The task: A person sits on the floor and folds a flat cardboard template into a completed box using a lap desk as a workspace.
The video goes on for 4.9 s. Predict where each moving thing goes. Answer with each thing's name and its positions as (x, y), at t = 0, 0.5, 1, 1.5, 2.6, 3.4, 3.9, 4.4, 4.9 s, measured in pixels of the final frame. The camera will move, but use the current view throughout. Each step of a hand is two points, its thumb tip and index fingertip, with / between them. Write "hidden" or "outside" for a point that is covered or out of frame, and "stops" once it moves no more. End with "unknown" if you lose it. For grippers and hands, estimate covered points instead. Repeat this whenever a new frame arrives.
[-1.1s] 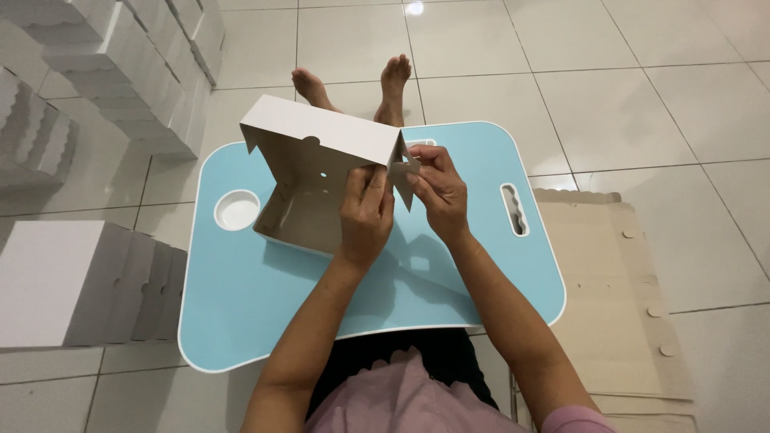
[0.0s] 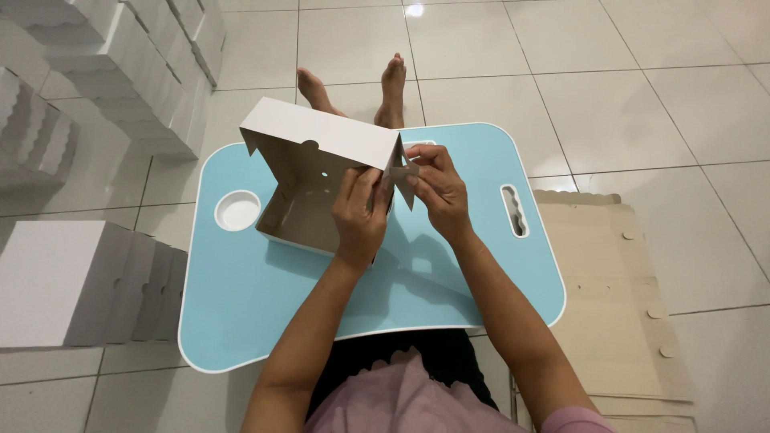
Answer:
white cardboard box: (324, 178) (322, 181) (341, 180) (368, 181) (398, 195) (390, 196) (390, 193) (394, 191) (396, 192)
left hand: (384, 177)/(386, 169) (388, 178)/(390, 169) (408, 193)/(406, 178) (333, 175)/(282, 150) (373, 189)/(334, 146) (338, 182)/(328, 163) (332, 178)/(328, 172) (332, 182)/(327, 185) (331, 185)/(327, 190)
right hand: (412, 174)/(397, 174) (409, 175)/(406, 165) (398, 186)/(416, 179) (428, 164)/(444, 167) (345, 185)/(363, 148) (345, 166)/(345, 159) (336, 179)/(335, 173) (352, 188)/(348, 179) (353, 191)/(352, 176)

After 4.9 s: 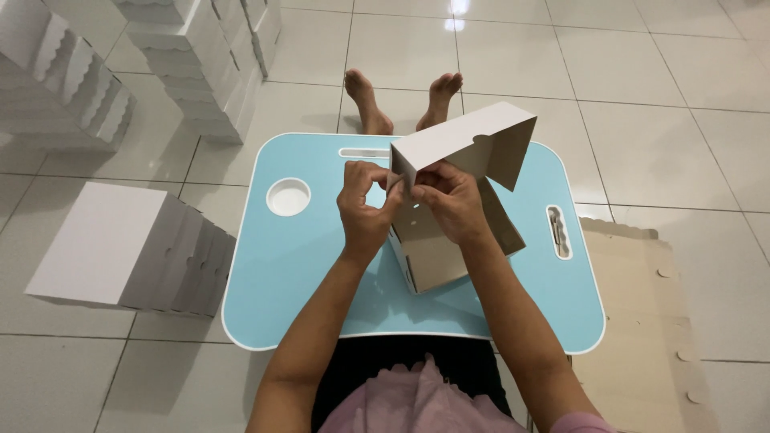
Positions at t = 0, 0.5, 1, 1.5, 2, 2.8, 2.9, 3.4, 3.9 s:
white cardboard box: (460, 195) (462, 195) (464, 193) (451, 194) (445, 193) (426, 196) (425, 196) (424, 197) (428, 190)
left hand: (403, 180)/(398, 184) (409, 182)/(405, 183) (423, 191)/(403, 194) (387, 170)/(385, 186) (377, 160)/(375, 158) (368, 178)/(372, 155) (367, 181)/(374, 158) (336, 163)/(354, 134) (394, 187)/(388, 159)
right hand: (415, 189)/(415, 175) (414, 191)/(418, 175) (417, 183)/(420, 177) (429, 203)/(426, 189) (488, 201)/(494, 167) (476, 176)/(472, 157) (473, 179)/(470, 157) (495, 169)/(490, 142) (458, 192)/(468, 163)

